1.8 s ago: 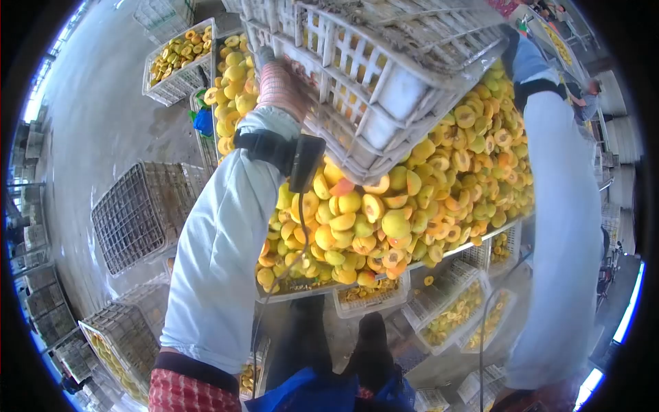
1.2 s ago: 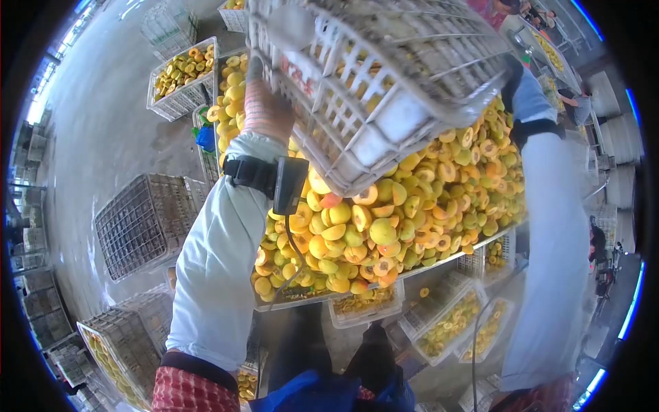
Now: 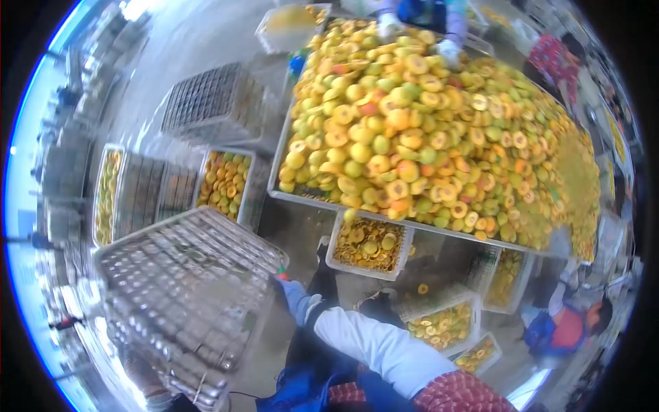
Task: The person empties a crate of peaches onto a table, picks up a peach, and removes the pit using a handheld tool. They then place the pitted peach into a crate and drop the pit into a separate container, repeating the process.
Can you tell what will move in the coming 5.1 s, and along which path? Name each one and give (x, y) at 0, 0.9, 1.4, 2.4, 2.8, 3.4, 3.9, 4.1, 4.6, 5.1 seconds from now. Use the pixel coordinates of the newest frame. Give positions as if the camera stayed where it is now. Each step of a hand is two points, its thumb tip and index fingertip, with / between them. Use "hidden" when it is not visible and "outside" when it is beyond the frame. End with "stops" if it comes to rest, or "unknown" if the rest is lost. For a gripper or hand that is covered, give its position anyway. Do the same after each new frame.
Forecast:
white plastic crate: (185, 299) (258, 266) (260, 309) (254, 282) stops
red and green pitting tool: (282, 275) (370, 268) (370, 259) (282, 203) (276, 202) (279, 203) (280, 204) (279, 203) (274, 197) (279, 198)
greenish peach half: hidden hidden (267, 264) (266, 284) (264, 262) (262, 216) (262, 167) hidden hidden hidden
yellow peach half: hidden (275, 161) (275, 161) (275, 161) (276, 160) (276, 158) (265, 161) (261, 142) hidden hidden
left hand: (129, 348)/(127, 337) (253, 243)/(238, 253) (260, 308)/(244, 310) (269, 282)/(267, 290) (282, 238)/(283, 241) (277, 160)/(274, 158) (269, 165)/(262, 158) (264, 152)/(259, 134) (269, 150)/(274, 137) (316, 152)/(316, 145)
right hand: (274, 274)/(273, 285) (361, 275)/(366, 275) (360, 267)/(366, 261) (288, 197)/(280, 195) (286, 190)/(278, 187) (295, 181)/(288, 177) (292, 199)/(285, 194) (286, 201)/(279, 196) (284, 194)/(278, 188) (292, 182)/(288, 176)

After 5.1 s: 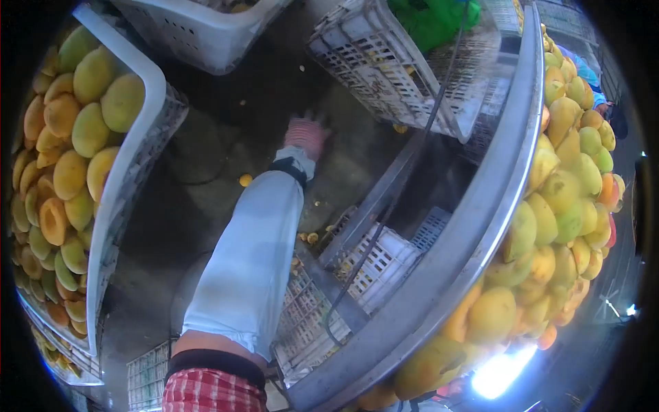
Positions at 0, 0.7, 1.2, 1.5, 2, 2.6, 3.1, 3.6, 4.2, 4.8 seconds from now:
white plastic crate: (149, 379) (149, 379) (182, 399) (173, 383) (152, 323) (194, 310) stops
red and green pitting tool: outside outside outside outside outside (310, 404) hidden hidden hidden (353, 337)
left hand: (323, 141)/(329, 123) outside (221, 403)/(218, 406) (172, 383)/(172, 382) (229, 318)/(219, 304) (331, 408)/(324, 399) (352, 378)/(348, 371) (384, 366)/(387, 360) (388, 373)/(391, 365) (374, 384)/(375, 382)
right hand: (377, 396)/(380, 390) outside/(334, 408) outside outside outside (309, 410)/(312, 403) outside/(282, 409) (302, 400)/(298, 395) (346, 406)/(344, 401) (352, 339)/(349, 340)

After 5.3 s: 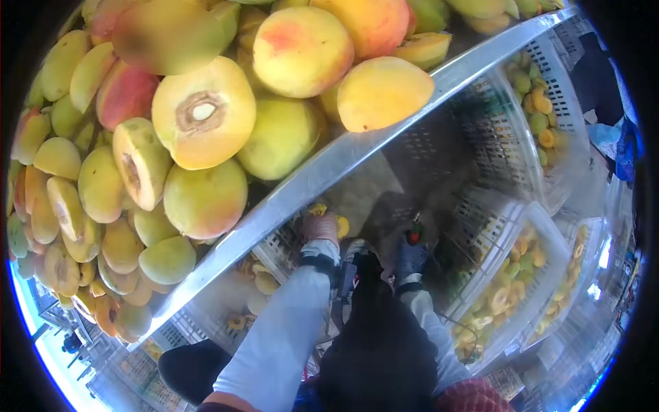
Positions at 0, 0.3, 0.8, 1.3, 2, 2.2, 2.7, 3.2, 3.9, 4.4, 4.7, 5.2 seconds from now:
red and green pitting tool: (414, 233) (354, 219) (368, 222) (217, 367) outside outside outside outside (235, 411) outside outside outside
yellow peach half: (317, 208) (323, 206) (337, 201) (199, 345) hidden hidden hidden hidden hidden hidden hidden hidden
yellow peach half: (341, 226) (343, 227) (348, 229) (217, 388) (230, 411) outside outside outside (162, 402) (170, 407) outside outside
left hand: (334, 210)/(322, 218) (325, 210)/(311, 210) (332, 205)/(337, 199) (193, 372)/(208, 352) (213, 404)/(223, 389) outside outside outside (154, 395)/(157, 386) (165, 400)/(160, 389) outside/(206, 408) outside
right hand: (399, 234)/(414, 229) (347, 234)/(356, 221) (359, 243)/(360, 210) (242, 384)/(225, 361) outside/(244, 408) outside outside outside outside/(231, 406) outside outside outside

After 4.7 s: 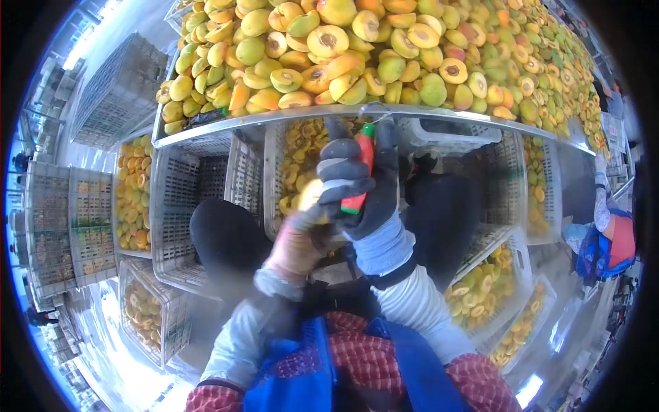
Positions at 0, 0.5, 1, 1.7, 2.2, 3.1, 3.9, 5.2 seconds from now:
red and green pitting tool: (364, 154) (398, 146) (382, 144) (322, 247) (325, 224) (325, 252) (330, 238) (351, 209)
yellow peach half: (312, 198) (338, 231) (359, 243) (311, 219) (313, 204) (313, 215) (324, 216) hidden
left hand: (312, 201)/(329, 191) (335, 228)/(351, 212) (354, 233)/(370, 231) (289, 211)/(300, 203) (295, 193)/(308, 189) (308, 204)/(308, 198) (312, 200)/(326, 205) (321, 175)/(321, 169)
right hand: (385, 131)/(335, 121) (418, 123)/(398, 116) (362, 137)/(382, 125) (318, 264)/(329, 241) (319, 240)/(332, 219) (324, 244)/(317, 256) (333, 228)/(334, 250) (357, 198)/(338, 214)

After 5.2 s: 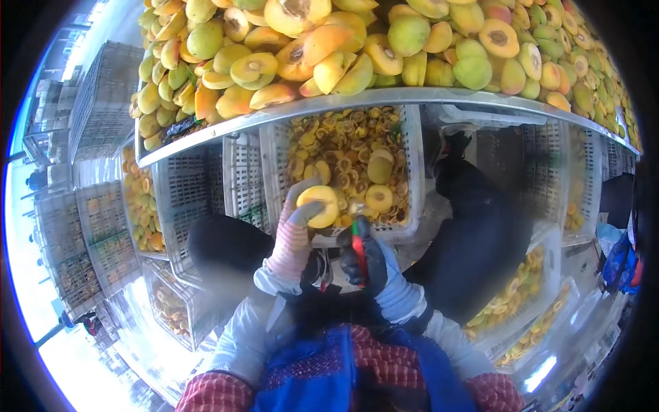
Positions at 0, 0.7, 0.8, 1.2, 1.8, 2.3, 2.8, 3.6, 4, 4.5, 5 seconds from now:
red and green pitting tool: (357, 237) (335, 262) (337, 265) (334, 270) (336, 286) (350, 260) (382, 234) (345, 260) (345, 285) (342, 270) (348, 268)
yellow peach half: (317, 206) (317, 253) (322, 254) (329, 255) (308, 256) hidden hidden hidden hidden hidden hidden
yellow-green peach half: (379, 170) (379, 170) (379, 170) (379, 170) (379, 170) (379, 170) (350, 189) (340, 238) (335, 242) (333, 236) (305, 241)
left hand: (316, 199)/(319, 182) (297, 246)/(307, 227) (303, 242)/(311, 225) (318, 238)/(328, 230) (287, 232)/(316, 230) (339, 176)/(323, 168) (356, 197)/(357, 176) (331, 231)/(342, 219) (334, 234)/(342, 225) (315, 215)/(339, 225) (279, 222)/(300, 221)
right hand: (365, 223)/(342, 243) (325, 280)/(336, 254) (328, 285)/(335, 257) (339, 280)/(329, 273) (343, 264)/(335, 300) (355, 241)/(337, 268) (387, 227)/(371, 228) (343, 278)/(337, 260) (355, 269)/(341, 296) (347, 254)/(340, 284) (353, 248)/(346, 279)

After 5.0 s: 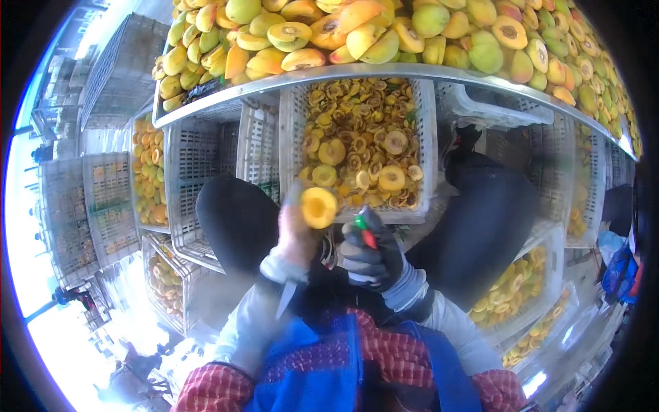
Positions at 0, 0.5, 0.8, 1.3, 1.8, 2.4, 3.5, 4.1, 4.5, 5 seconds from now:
red and green pitting tool: (364, 229) (394, 209) (406, 206) (372, 203) (375, 208) (361, 218) (354, 241) (352, 234) (380, 211) (390, 193)
yellow peach half: (395, 142) (395, 142) (398, 144) (363, 182) (358, 188) (352, 197) (350, 207) (177, 170) hidden hidden
orange-yellow peach half: (391, 178) (391, 178) (391, 178) (391, 178) (391, 178) (391, 178) (391, 178) (391, 178) (398, 179) (363, 197)
left hand: (296, 182)/(316, 185) (359, 139)/(356, 129) (405, 150)/(395, 131) (356, 166)/(362, 164) (341, 179)/(349, 180) (332, 182)/(347, 179) (348, 192)/(353, 191) (185, 175)/(178, 161) (401, 188)/(394, 168) (359, 217)/(375, 164)
right hand: (370, 210)/(362, 239) (400, 199)/(375, 210) (416, 195)/(395, 200) (363, 218)/(363, 206) (355, 216)/(372, 199) (347, 230)/(356, 214) (361, 223)/(351, 253) (360, 216)/(344, 245) (388, 201)/(368, 217) (387, 194)/(378, 191)

